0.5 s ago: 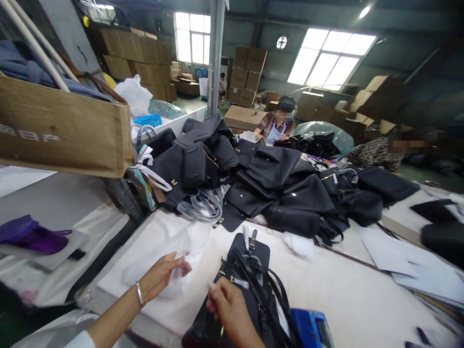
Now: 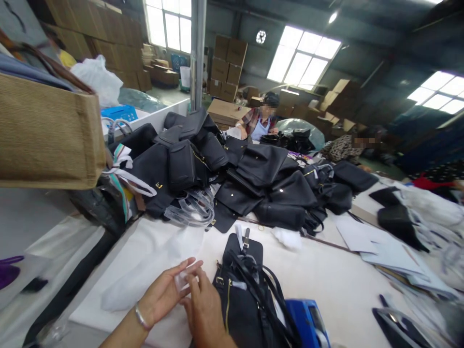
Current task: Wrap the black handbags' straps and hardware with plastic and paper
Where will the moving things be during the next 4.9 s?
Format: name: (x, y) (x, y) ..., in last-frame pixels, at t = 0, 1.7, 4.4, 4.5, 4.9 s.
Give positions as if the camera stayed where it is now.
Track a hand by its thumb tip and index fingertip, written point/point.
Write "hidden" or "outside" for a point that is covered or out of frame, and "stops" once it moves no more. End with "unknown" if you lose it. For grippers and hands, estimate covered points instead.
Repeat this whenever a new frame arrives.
right hand: (192, 300)/(188, 275) outside outside outside outside

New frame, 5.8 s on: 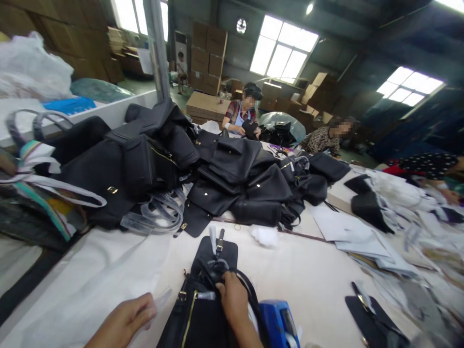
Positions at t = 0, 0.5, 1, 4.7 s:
black backpack with gold zipper and straps: (214, 304) (207, 308) outside (215, 306)
clear plastic strap sleeve: (160, 302) (172, 309) (175, 336) hidden
left hand: (159, 308)/(149, 326) (164, 318)/(156, 329) (166, 347)/outside unknown
right hand: (225, 286)/(224, 285) (225, 313)/(221, 312) outside unknown

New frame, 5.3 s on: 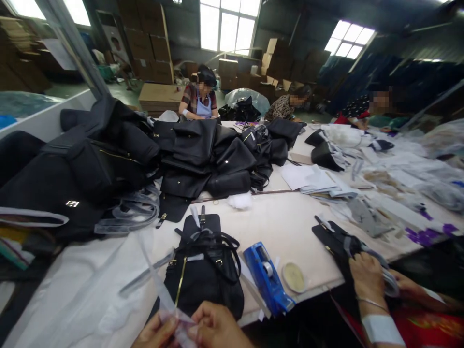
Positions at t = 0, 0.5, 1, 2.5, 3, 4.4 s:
black backpack with gold zipper and straps: (202, 271) (202, 271) (202, 271) (195, 264) stops
clear plastic strap sleeve: (170, 309) (187, 302) (171, 265) (160, 276) (163, 283) (168, 267)
right hand: (185, 335)/(189, 333) (197, 301)/(197, 305) (185, 254)/(187, 261) (200, 261)/(198, 266) (202, 267)/(199, 272) (202, 252)/(196, 255)

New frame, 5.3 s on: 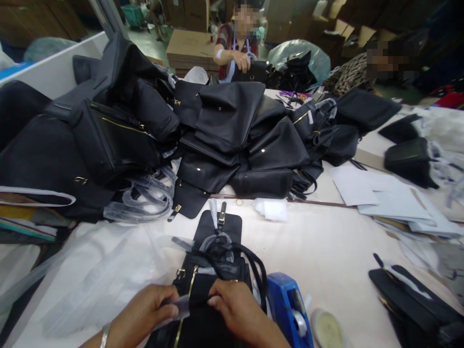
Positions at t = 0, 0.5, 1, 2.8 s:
black backpack with gold zipper and straps: (207, 288) (206, 269) (205, 265) outside
clear plastic strap sleeve: (180, 296) (185, 286) (184, 245) outside
right hand: (213, 305)/(209, 304) (207, 286)/(203, 291) (189, 249)/(193, 239) outside

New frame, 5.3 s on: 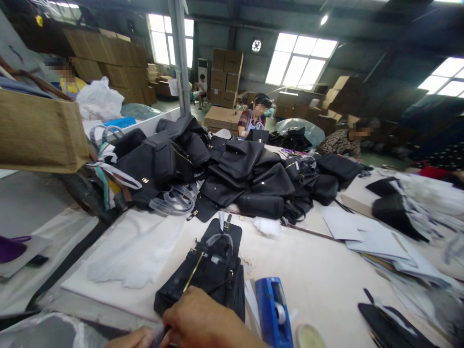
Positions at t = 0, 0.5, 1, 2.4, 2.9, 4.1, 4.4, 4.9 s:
black backpack with gold zipper and straps: (209, 274) (205, 268) (208, 266) (215, 254) stops
clear plastic strap sleeve: (160, 335) (163, 311) (157, 294) (187, 259) (193, 252) (205, 241) (207, 240) (210, 241)
right hand: (170, 342)/(175, 330) (178, 306)/(181, 305) (203, 276)/(203, 266) (206, 247)/(202, 245) (204, 245)/(204, 245) (213, 241)/(211, 241) (217, 242)/(215, 242) (218, 243)/(218, 245)

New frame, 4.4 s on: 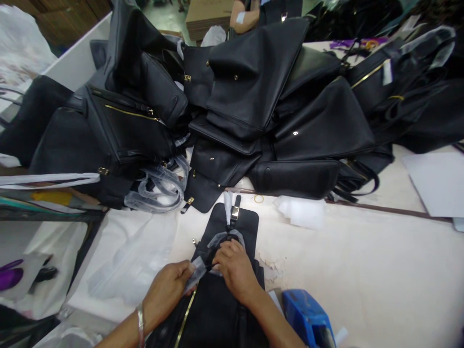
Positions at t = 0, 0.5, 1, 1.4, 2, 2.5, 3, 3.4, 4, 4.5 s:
black backpack with gold zipper and straps: (218, 295) (217, 295) (218, 289) (220, 289) (221, 285) (222, 289) (220, 282) (220, 276) (216, 289) (219, 286)
clear plastic strap sleeve: (196, 274) (203, 271) (207, 263) (208, 260) (205, 265) (204, 260) (205, 260) (207, 258) (210, 266) (214, 261)
left hand: (197, 264)/(194, 286) (205, 263)/(201, 284) (209, 258)/(206, 278) (209, 255)/(208, 274) (208, 252)/(208, 270) (210, 261)/(202, 266) (211, 253)/(205, 263) (212, 249)/(207, 259) (213, 250)/(210, 261) (218, 248)/(216, 258)
right hand: (215, 266)/(213, 266) (219, 264)/(219, 267) (217, 251)/(211, 250) (217, 255)/(215, 253) (214, 255)/(210, 254) (211, 252)/(210, 254) (216, 247)/(212, 249) (226, 248)/(222, 250) (227, 266)/(216, 259) (223, 262)/(220, 262)

